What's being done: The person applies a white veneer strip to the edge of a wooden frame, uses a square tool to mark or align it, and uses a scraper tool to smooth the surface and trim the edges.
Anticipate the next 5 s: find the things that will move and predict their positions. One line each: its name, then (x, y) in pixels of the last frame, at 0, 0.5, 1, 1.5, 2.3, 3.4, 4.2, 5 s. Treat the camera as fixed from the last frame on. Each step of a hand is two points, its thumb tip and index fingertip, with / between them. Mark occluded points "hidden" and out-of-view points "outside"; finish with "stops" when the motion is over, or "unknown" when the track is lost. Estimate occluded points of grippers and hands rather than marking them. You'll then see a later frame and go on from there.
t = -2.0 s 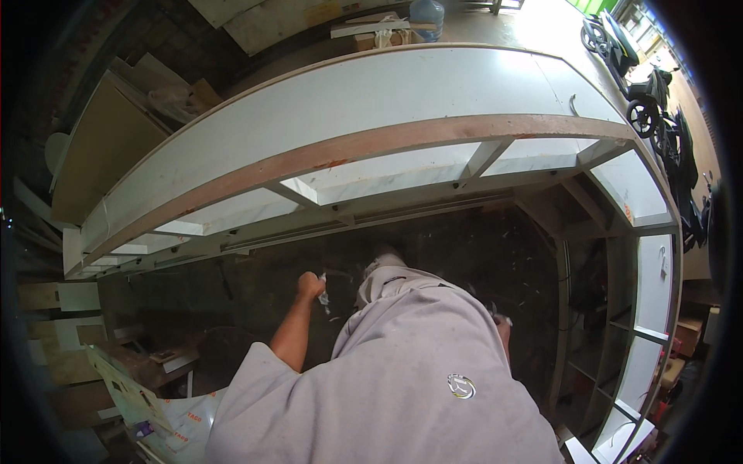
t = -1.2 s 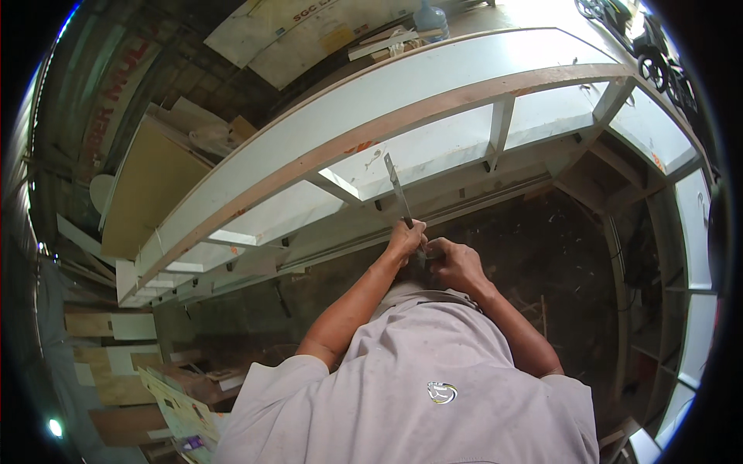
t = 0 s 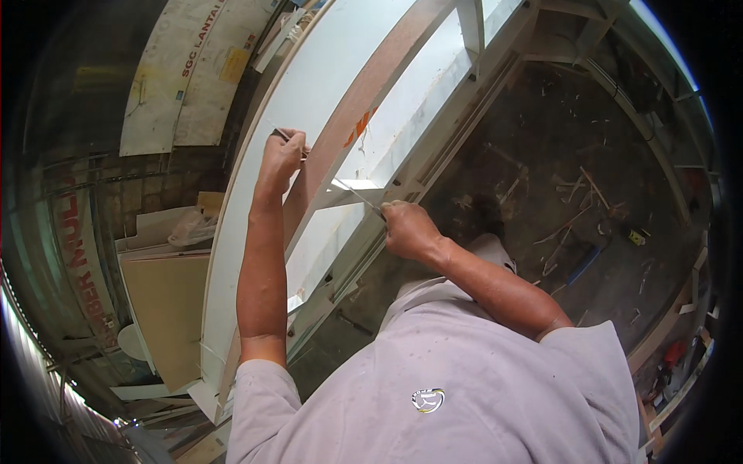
metal try square with red handle: (348, 190) (340, 186) (336, 179) (351, 180) (356, 188) (477, 136) (476, 137) (378, 206)
left hand: (299, 136)/(302, 141) (297, 134)/(299, 141) (287, 140)/(290, 144) (310, 146)/(305, 151) (319, 154)/(322, 157) (373, 196)/(368, 191) (431, 225)/(420, 224) (274, 156)/(285, 171)
right hand: (393, 227)/(385, 217) (385, 226)/(382, 218) (376, 214)/(373, 205) (391, 218)/(388, 210) (399, 221)/(398, 214) (516, 187)/(518, 186) (505, 195)/(498, 190) (399, 251)/(398, 210)

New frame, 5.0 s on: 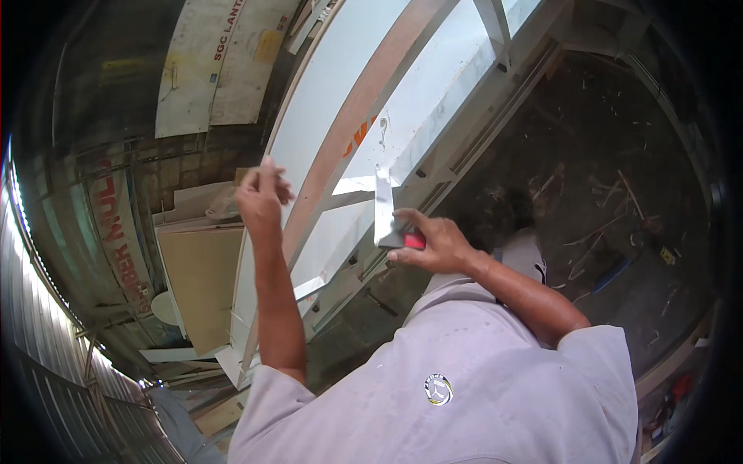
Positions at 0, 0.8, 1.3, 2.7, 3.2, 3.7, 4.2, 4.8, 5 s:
metal try square with red handle: (384, 211) (369, 220) (364, 215) (356, 211) (358, 211) (361, 208) (359, 206) stops
left hand: (284, 163)/(297, 174) (391, 192)/(377, 197) (392, 188)/(380, 194) (376, 185)/(371, 193) (379, 182)/(369, 191) (382, 184)/(370, 190) (375, 182)/(371, 187) stops
right hand: (399, 257)/(406, 214) (363, 264)/(372, 227) (358, 252)/(369, 222) (351, 248)/(359, 216) (357, 249)/(362, 216) (356, 249)/(363, 216) (360, 250)/(362, 217) (359, 243)/(361, 213) (349, 252)/(356, 221)

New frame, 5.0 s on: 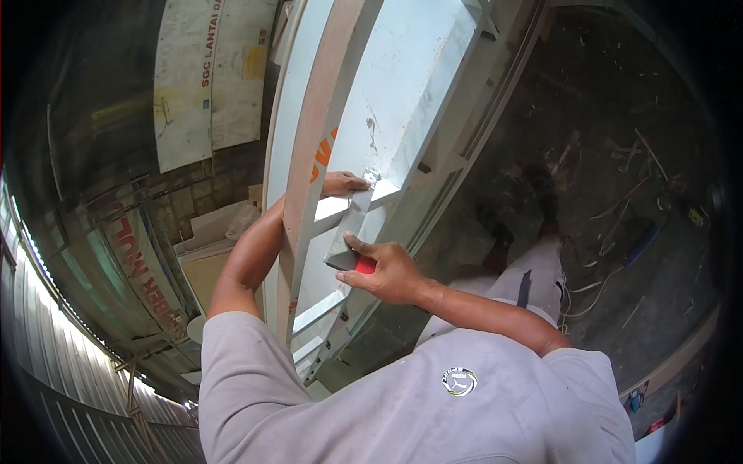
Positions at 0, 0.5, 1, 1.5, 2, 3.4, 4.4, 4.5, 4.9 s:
metal try square with red handle: (352, 223) (365, 225) (363, 221) (343, 212) (358, 219) (337, 238) (405, 183) (419, 175) (424, 195)
left hand: (371, 185)/(368, 199) (379, 187)/(372, 197) (382, 186)/(373, 196) (377, 184)/(369, 192) (372, 181)/(366, 190) (343, 169)/(345, 178) (319, 243)/(319, 225) (324, 228)/(325, 226) (338, 228)/(333, 226)
right hand: (344, 279)/(352, 240) (355, 283)/(368, 229) (358, 270)/(358, 225) (337, 251)/(344, 210) (359, 263)/(348, 212) (349, 255)/(332, 212) (442, 256)/(412, 197) (446, 259)/(423, 192) (448, 281)/(431, 214)

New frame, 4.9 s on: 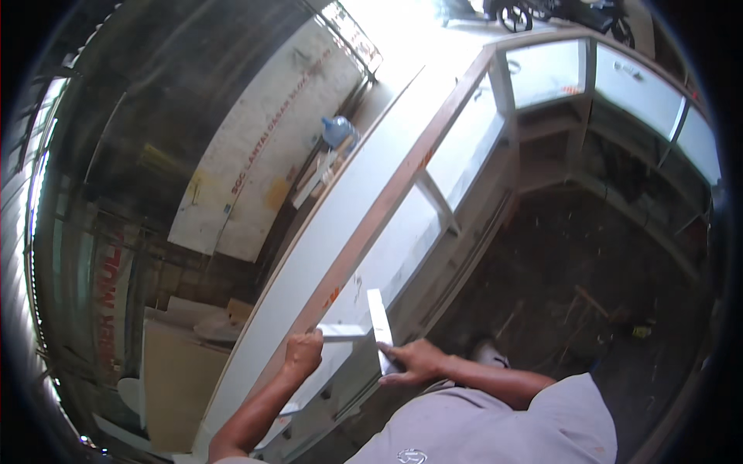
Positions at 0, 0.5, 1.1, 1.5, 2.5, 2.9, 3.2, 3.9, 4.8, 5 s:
metal try square with red handle: (381, 331) (379, 306) (350, 344) (352, 347) (344, 352) (348, 346) (353, 349) (364, 350) (424, 347) (446, 350)
left hand: (321, 342)/(317, 341) (371, 337)/(381, 336) (373, 377)/(391, 385) (404, 379)/(400, 374) (411, 378)/(406, 374) (404, 378)/(404, 376) (409, 381)/(407, 379) (424, 383)/(422, 381) (313, 349)/(314, 339) (314, 342)/(315, 340)
right hand: (387, 380)/(383, 344) (384, 368)/(387, 350) (340, 348)/(349, 348) (343, 347)/(348, 346) (348, 353)/(351, 349) (350, 354)/(352, 349) (355, 354)/(356, 350) (366, 354)/(368, 350) (394, 319)/(399, 324) (415, 318)/(419, 323)

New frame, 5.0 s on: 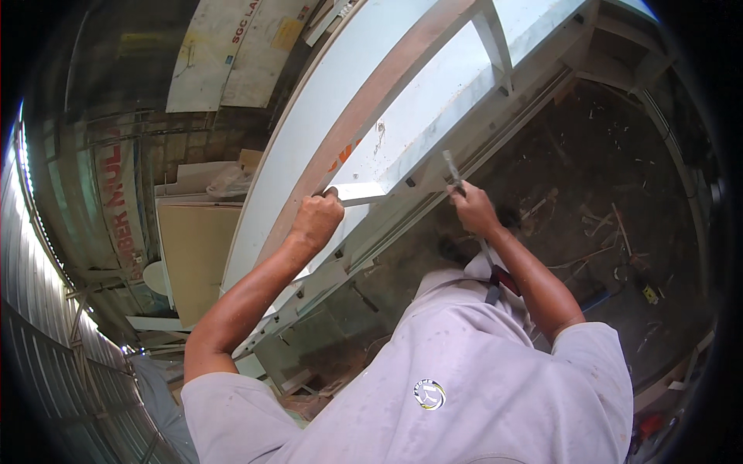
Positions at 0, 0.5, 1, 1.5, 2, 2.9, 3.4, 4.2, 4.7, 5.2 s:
metal try square with red handle: (482, 238) (507, 236) (405, 244) (394, 258) (377, 285) (382, 197) (372, 199) (365, 191) (369, 195) (358, 188)
left hand: (325, 210)/(327, 206) (395, 259)/(385, 258) (401, 267)/(420, 257) (394, 269)/(410, 270) (375, 257)/(384, 264) (373, 174)/(378, 178) (367, 165)/(369, 166) (359, 164)/(361, 161) (361, 161)/(362, 157) (351, 161)/(349, 158)
right hand: (452, 189)/(455, 194) (507, 178)/(503, 196) (379, 225)/(381, 230) (378, 284)/(402, 270) (381, 334)/(367, 302) (358, 228)/(368, 227) (340, 227)/(351, 225) (336, 218)/(346, 213) (333, 219)/(343, 216) (326, 221)/(336, 217)

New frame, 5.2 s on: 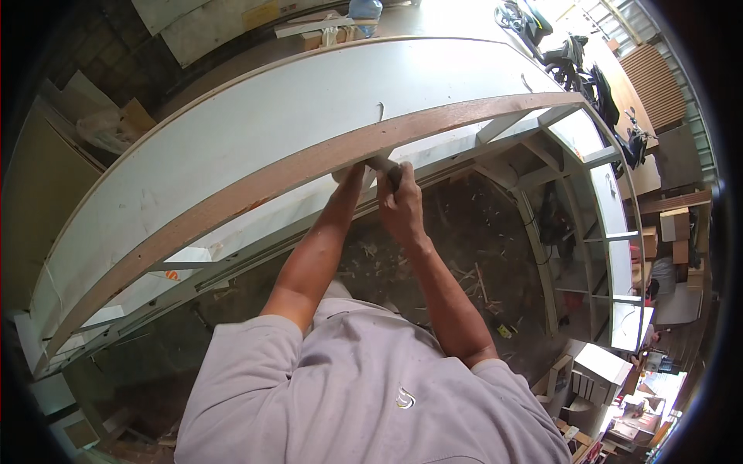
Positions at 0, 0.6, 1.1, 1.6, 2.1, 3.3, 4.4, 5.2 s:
metal try square with red handle: (383, 167) (435, 281) (428, 272) (369, 247) (381, 183) (373, 186) (369, 194) (364, 189)
left hand: (357, 145)/(345, 143) (384, 155)/(379, 156) (366, 234)/(366, 249) (353, 199)/(366, 211) (335, 109)/(363, 104) (378, 103)/(370, 118) (368, 121)/(360, 137) (351, 111)/(343, 132)
right hand: (382, 175)/(392, 176) (454, 299)/(460, 300) (451, 299)/(456, 294) (392, 301)/(395, 290) (399, 223)/(404, 223) (385, 221)/(388, 215) (381, 227)/(381, 220) (388, 223)/(387, 215)

